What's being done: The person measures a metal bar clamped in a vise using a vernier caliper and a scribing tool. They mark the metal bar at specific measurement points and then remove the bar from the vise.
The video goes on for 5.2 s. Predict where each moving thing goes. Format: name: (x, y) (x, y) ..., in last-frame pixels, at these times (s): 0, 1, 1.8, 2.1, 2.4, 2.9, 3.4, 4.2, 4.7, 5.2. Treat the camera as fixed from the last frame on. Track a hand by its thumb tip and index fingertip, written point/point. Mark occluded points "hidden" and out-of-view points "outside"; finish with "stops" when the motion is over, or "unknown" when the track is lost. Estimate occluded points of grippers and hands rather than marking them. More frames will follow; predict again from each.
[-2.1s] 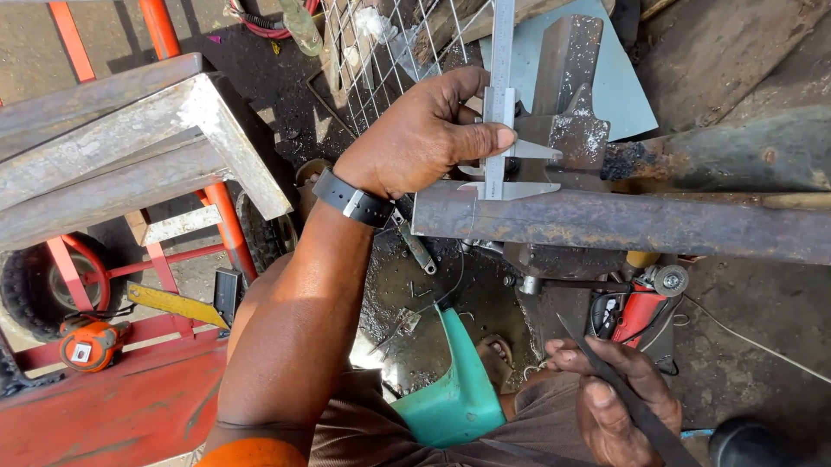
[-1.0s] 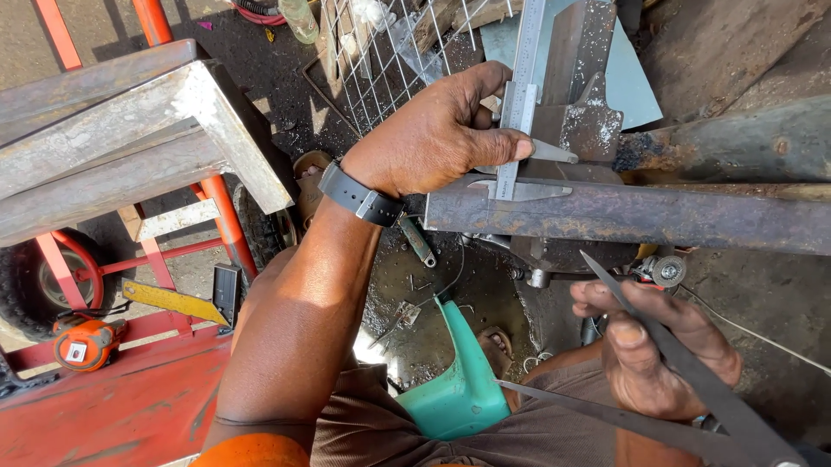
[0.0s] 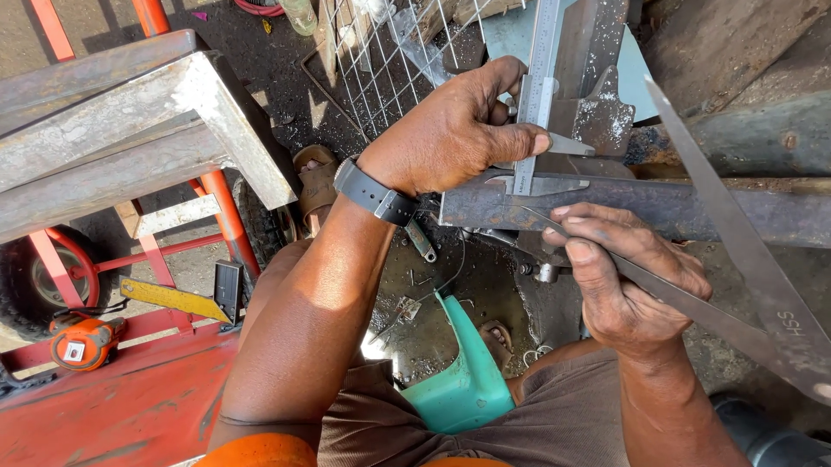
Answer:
steel vernier caliper: (539, 80) (541, 87) (538, 90) (541, 84) (539, 85) (544, 93) (556, 77) (670, 104) (651, 105) (577, 73)
steel scribing divider: (734, 292) (712, 283) (693, 267) (724, 264) (699, 262) (729, 269) (808, 331) (807, 362) (804, 374) (797, 350)
left hand: (546, 141)/(538, 82) (549, 142)/(541, 112) (548, 140)/(539, 81) (548, 141)/(537, 70) (543, 142)/(534, 70) (544, 144)/(532, 62) (566, 143)/(547, 114) (624, 196)/(597, 176) (637, 167)/(601, 172) (597, 121)/(556, 65)
right hand: (578, 247)/(574, 222) (568, 236)/(566, 222) (554, 225)/(548, 212) (593, 229)/(586, 212) (559, 227)/(555, 211) (613, 218)/(603, 218) (673, 272)/(676, 246) (673, 298)/(670, 279) (680, 313)/(680, 285) (670, 284)/(671, 259)

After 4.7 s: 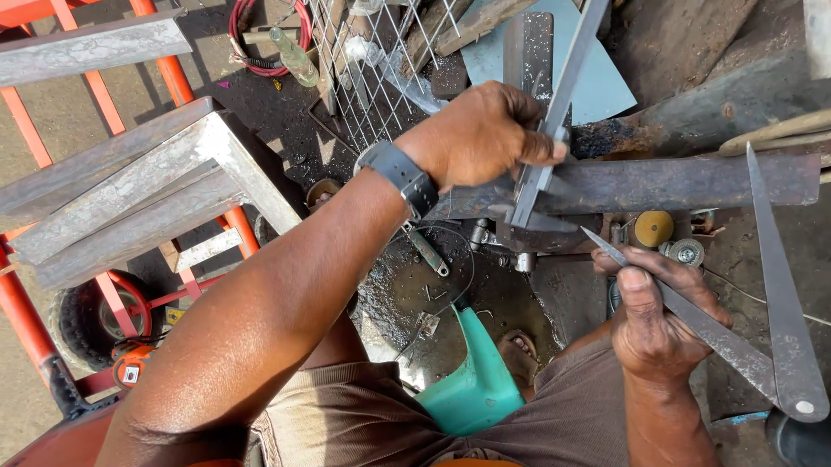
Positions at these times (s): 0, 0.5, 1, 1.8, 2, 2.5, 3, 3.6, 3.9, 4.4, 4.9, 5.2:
steel vernier caliper: (562, 97) (509, 81) (503, 87) (497, 90) (497, 88) (506, 92) (505, 94) (506, 97) stops
steel scribing divider: (747, 318) (737, 296) (698, 278) (668, 243) (677, 245) (710, 259) (674, 240) (678, 246) (675, 235) (669, 228) (654, 217) (696, 198)
left hand: (565, 151)/(534, 159) (526, 117)/(499, 78) (516, 145)/(504, 84) (511, 147)/(473, 123) (512, 145)/(501, 125) (522, 141)/(484, 130) (520, 145)/(483, 132) (522, 144)/(486, 131) (525, 142)/(476, 125) (521, 145)/(488, 127) stops
right hand: (629, 276)/(631, 253) (616, 251)/(620, 229) (575, 238)/(579, 217) (546, 221)/(543, 206) (550, 223)/(548, 208) (585, 222)/(584, 208) (547, 222)/(545, 203) (557, 208)/(553, 199) (557, 218)/(549, 207) (548, 214)/(542, 200) (541, 214)/(529, 199) (598, 194)/(586, 204)

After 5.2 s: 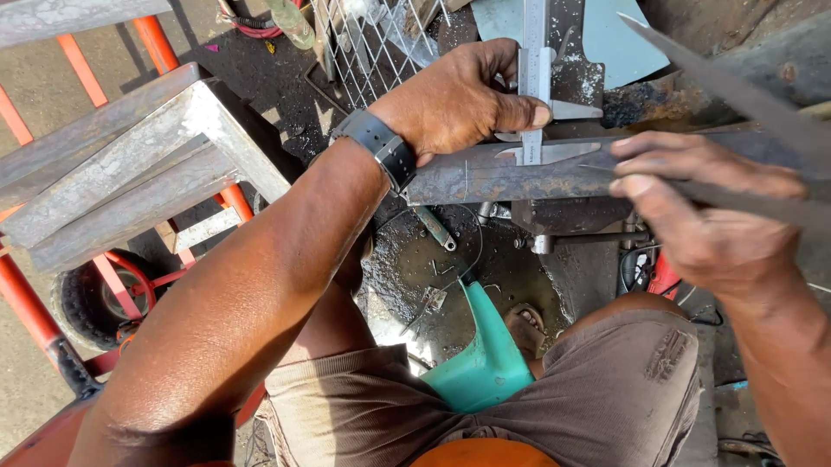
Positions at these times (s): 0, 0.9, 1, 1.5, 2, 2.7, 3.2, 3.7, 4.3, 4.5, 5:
steel vernier caliper: (534, 54) (555, 54) (556, 57) (558, 57) (557, 58) (567, 54) (570, 56) (567, 56) (551, 46) (495, 43) (520, 19)
steel scribing divider: (753, 175) (746, 202) (744, 212) (750, 208) (743, 199) (796, 214) (769, 202) (782, 207) (826, 278) (802, 313) (733, 278)
left hand: (543, 113)/(502, 97) (569, 110)/(554, 90) (568, 110)/(558, 92) (572, 109)/(553, 91) (572, 113)/(578, 78) (581, 109)/(586, 69) (583, 114)/(592, 58) (584, 111)/(591, 62) (567, 100)/(536, 55) (506, 90)/(484, 78) (523, 94)/(484, 83)
right hand: (633, 170)/(618, 181) (594, 191)/(586, 175) (592, 192)/(585, 173) (598, 192)/(590, 178) (591, 192)/(583, 173) (658, 189)/(644, 188) (608, 188)/(602, 172) (628, 184)/(614, 178) (736, 242)/(724, 245) (699, 268)/(689, 263) (651, 273)/(642, 246)

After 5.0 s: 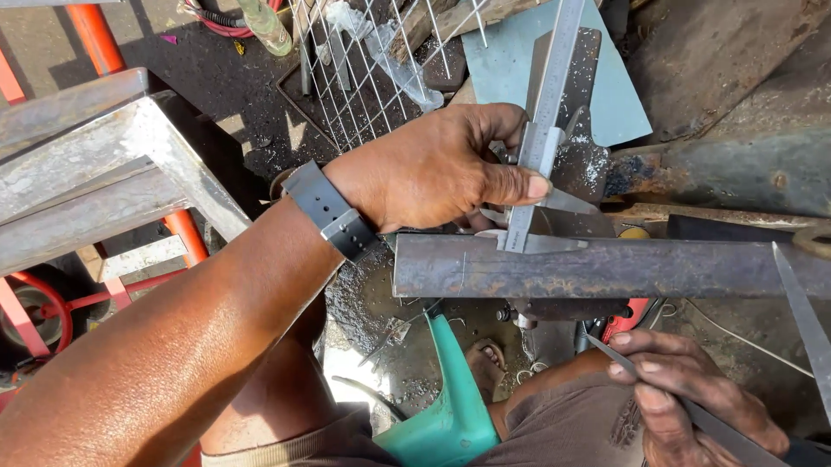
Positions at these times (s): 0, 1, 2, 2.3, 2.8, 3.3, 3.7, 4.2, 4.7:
steel vernier caliper: (548, 110) (532, 119) (581, 165) (578, 393) outside outside outside outside outside
steel scribing divider: (740, 415) (750, 428) outside outside outside outside outside outside outside
left hand: (541, 189)/(499, 170) (542, 195)/(492, 165) (576, 260)/(557, 258) outside outside outside outside outside outside
right hand: (651, 389)/(643, 357) (621, 365)/(630, 338) outside/(704, 462) outside outside outside outside outside outside

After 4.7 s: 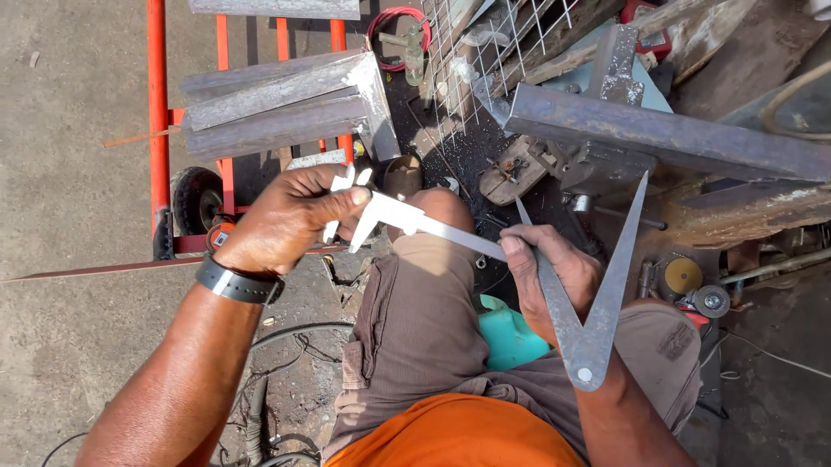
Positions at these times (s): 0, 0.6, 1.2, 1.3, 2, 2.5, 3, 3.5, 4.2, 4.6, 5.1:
steel vernier caliper: (435, 228) (305, 197) (323, 213) (329, 212) (326, 197) stops
steel scribing divider: (587, 305) (632, 291) (622, 253) (623, 257) (794, 251) (759, 194) (743, 163) (743, 135) (766, 141) (799, 127) outside
dark steel bar: (675, 134) (675, 134) (675, 134) (675, 134) (675, 134) (666, 139) (659, 145) (665, 142) (675, 150) (694, 144) (753, 105)
vise handle rod: (626, 215) (626, 215) (626, 215) (626, 215) (626, 215) (623, 216) (542, 203) (547, 201) (568, 237) (602, 216) hidden
left hand: (362, 188)/(367, 195) (245, 184)/(242, 184) (278, 242)/(275, 238) (280, 245)/(275, 239) (443, 147)/(444, 141) (574, 210)/(551, 206) (481, 169)/(480, 163) (491, 145)/(482, 152) (584, 241)/(581, 221) (636, 259)/(635, 222) (691, 223)/(661, 187)
right hand: (520, 235)/(509, 236) (613, 280)/(603, 280) (609, 277)/(603, 275) (609, 274)/(607, 272) (772, 208)/(768, 184) (729, 142)/(728, 128) (708, 132)/(711, 132) (711, 119)/(716, 132) (724, 114)/(729, 135) (743, 121)/(765, 121) outside

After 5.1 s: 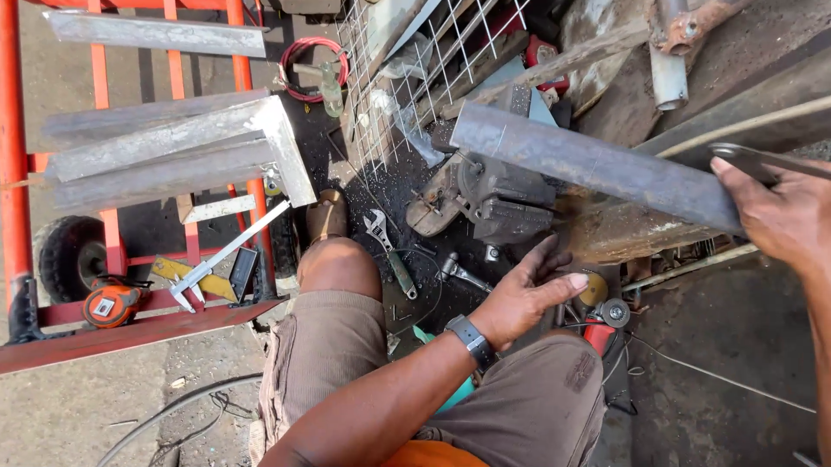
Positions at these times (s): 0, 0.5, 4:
steel scribing divider: (773, 162) (633, 292) hidden
dark steel bar: (617, 169) (505, 228) (167, 77)
light gray mitered steel bar: (156, 32) (156, 32) (174, 41)
left hand: (574, 282)/(553, 239) (501, 272)/(487, 236) (209, 37)/(174, 43)
right hand: (712, 167)/(722, 167) (580, 288)/(574, 308) unknown

